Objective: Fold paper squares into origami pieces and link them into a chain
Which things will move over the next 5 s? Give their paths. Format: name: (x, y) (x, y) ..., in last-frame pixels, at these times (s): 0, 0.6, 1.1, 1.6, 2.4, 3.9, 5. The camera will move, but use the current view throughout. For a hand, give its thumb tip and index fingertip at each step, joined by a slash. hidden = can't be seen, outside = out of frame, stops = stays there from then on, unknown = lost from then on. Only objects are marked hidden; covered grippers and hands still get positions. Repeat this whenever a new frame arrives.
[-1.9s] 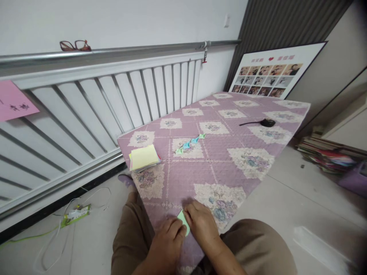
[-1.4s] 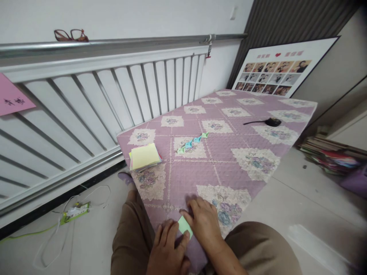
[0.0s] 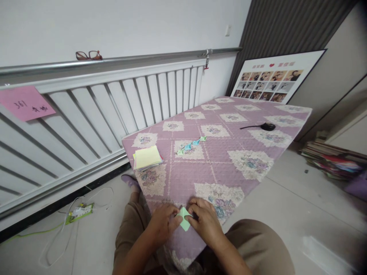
left hand: (179, 216)/(180, 216) (179, 217)/(178, 216) (178, 215)/(179, 219) (178, 221)/(178, 223) (182, 238)/(189, 229) (182, 221)/(182, 224) (178, 219)/(176, 223)
right hand: (189, 216)/(190, 215) (190, 215)/(190, 215) (191, 215)/(191, 219) (190, 221)/(189, 222) (189, 218)/(190, 214) (194, 223)/(189, 223) (189, 217)/(189, 218)

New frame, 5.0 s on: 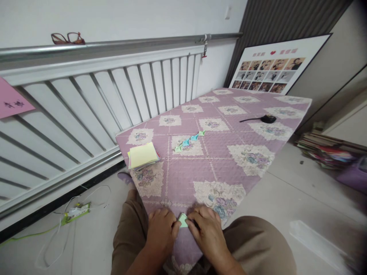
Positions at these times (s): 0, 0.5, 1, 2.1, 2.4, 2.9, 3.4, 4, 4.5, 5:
light green origami paper: (183, 221) (183, 221) (183, 221) (183, 223) (182, 222) (183, 221) (184, 222) (184, 221) (186, 221) (201, 168)
left hand: (176, 221)/(175, 226) (177, 219)/(175, 223) (176, 220)/(175, 224) (179, 221)/(186, 215) (176, 225)/(182, 220) (168, 235)/(178, 226) (175, 227)/(177, 227) (176, 226)/(180, 226) (179, 216)/(181, 218) (197, 167)/(201, 166)
right hand: (189, 219)/(189, 220) (188, 218)/(187, 221) (187, 217)/(188, 222) (186, 231)/(181, 222) (183, 236)/(180, 222) (194, 234)/(188, 225) (190, 225)/(188, 221) (192, 224)/(190, 224) (192, 219)/(189, 218) (205, 169)/(202, 172)

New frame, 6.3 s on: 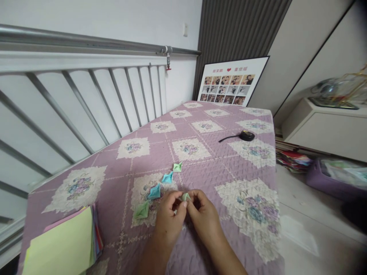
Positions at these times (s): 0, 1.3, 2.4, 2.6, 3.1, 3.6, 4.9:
left hand: (182, 203)/(184, 194) (180, 201)/(183, 193) (182, 200)/(177, 186) (185, 203)/(179, 186) (187, 205)/(189, 208) (186, 205)/(188, 210) (180, 195)/(181, 198)

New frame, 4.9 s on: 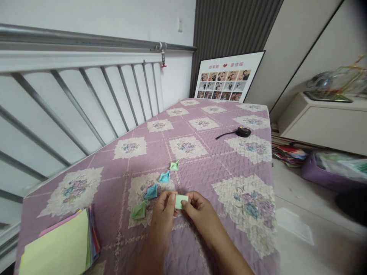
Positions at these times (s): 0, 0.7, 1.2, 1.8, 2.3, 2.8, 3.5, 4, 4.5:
left hand: (176, 194)/(178, 197) (183, 200)/(181, 203) (183, 199)/(181, 205) (181, 199)/(181, 206) (178, 197)/(181, 203) (176, 197)/(177, 199) (181, 198)/(179, 203) (180, 200)/(182, 199) (181, 199)/(180, 199)
right hand: (182, 199)/(186, 204) (184, 195)/(185, 196) (183, 198)/(183, 201) (181, 198)/(185, 199) (182, 198)/(185, 193) (181, 198)/(182, 205) (181, 196)/(182, 203) (182, 199)/(178, 195) (183, 198)/(179, 198)

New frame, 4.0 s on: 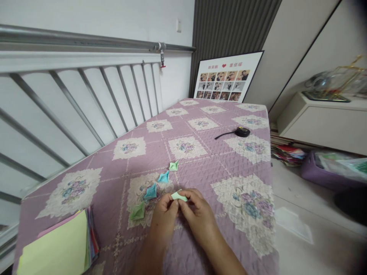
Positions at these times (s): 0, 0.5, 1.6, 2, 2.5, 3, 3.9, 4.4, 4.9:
light green origami paper: (179, 196) (179, 196) (179, 201) (177, 202) (175, 199) (177, 201) (181, 204) (182, 200) (183, 197)
left hand: (179, 200)/(181, 199) (180, 199)/(179, 199) (175, 199)/(175, 202) (172, 195)/(174, 200) (170, 194)/(173, 195) (171, 193)/(172, 194) (178, 201)/(182, 202) (178, 198)/(179, 198) (171, 195)/(171, 193)
right hand: (181, 199)/(177, 195) (182, 198)/(178, 198) (180, 201)/(180, 208) (180, 199)/(180, 206) (182, 198)/(184, 208) (184, 196)/(185, 198) (183, 199)/(183, 205) (186, 194)/(187, 200) (191, 191)/(191, 198)

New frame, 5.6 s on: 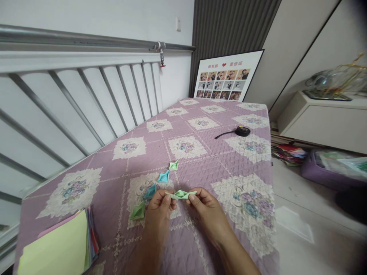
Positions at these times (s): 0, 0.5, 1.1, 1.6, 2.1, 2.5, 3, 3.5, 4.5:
light green origami paper: (181, 195) (180, 197) (182, 199) (183, 201) (186, 200) (186, 198) (185, 198) (187, 198) (191, 172)
left hand: (171, 193)/(171, 196) (171, 194)/(171, 191) (176, 198)/(177, 195) (176, 204)/(174, 191) (180, 202)/(177, 192) (177, 207)/(181, 200) (177, 207)/(180, 205) (178, 209)/(184, 209) (173, 205)/(181, 203)
right hand: (188, 193)/(189, 196) (188, 195)/(187, 199) (187, 196)/(187, 192) (189, 197)/(186, 192) (192, 196)/(189, 192) (193, 195)/(190, 190) (194, 197)/(191, 200) (190, 206)/(186, 208) (194, 176)/(191, 176)

